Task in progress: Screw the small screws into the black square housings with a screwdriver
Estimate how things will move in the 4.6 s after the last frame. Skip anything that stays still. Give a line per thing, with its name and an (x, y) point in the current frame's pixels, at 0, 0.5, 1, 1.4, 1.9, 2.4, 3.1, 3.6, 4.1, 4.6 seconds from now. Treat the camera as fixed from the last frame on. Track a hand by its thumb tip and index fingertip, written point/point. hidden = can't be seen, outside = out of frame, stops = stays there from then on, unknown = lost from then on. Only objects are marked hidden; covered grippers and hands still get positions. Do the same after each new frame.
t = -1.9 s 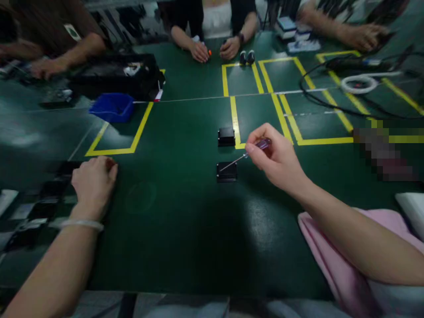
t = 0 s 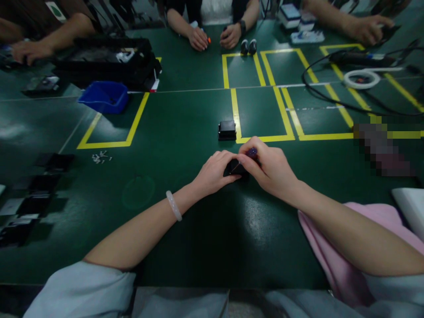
purple-handled screwdriver: (244, 159) (244, 158) (242, 157) (239, 158) (241, 157) (239, 159) (239, 158) (234, 162) (241, 158) (260, 143)
right hand: (238, 157)/(240, 159) (231, 162)/(237, 161) (230, 162)/(234, 159) (228, 163)/(230, 160) (227, 163)/(235, 163) (231, 163)/(230, 159) (229, 162)/(232, 156) (230, 165)/(232, 163) (237, 157)/(236, 155) (256, 131)/(255, 133)

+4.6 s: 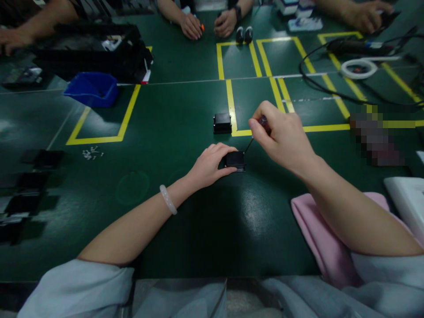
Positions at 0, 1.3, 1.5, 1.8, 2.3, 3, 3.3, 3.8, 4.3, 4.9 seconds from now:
purple-handled screwdriver: (255, 135) (257, 140) (256, 139) (256, 138) (253, 140) stops
right hand: (251, 123)/(250, 125) (247, 128)/(251, 127) (251, 129)/(246, 125) (249, 127)/(251, 124) (244, 136)/(247, 133) (246, 134)/(246, 132) (248, 132)/(246, 130) (245, 134)/(248, 133) (245, 137)/(249, 137) (250, 133)/(247, 130)

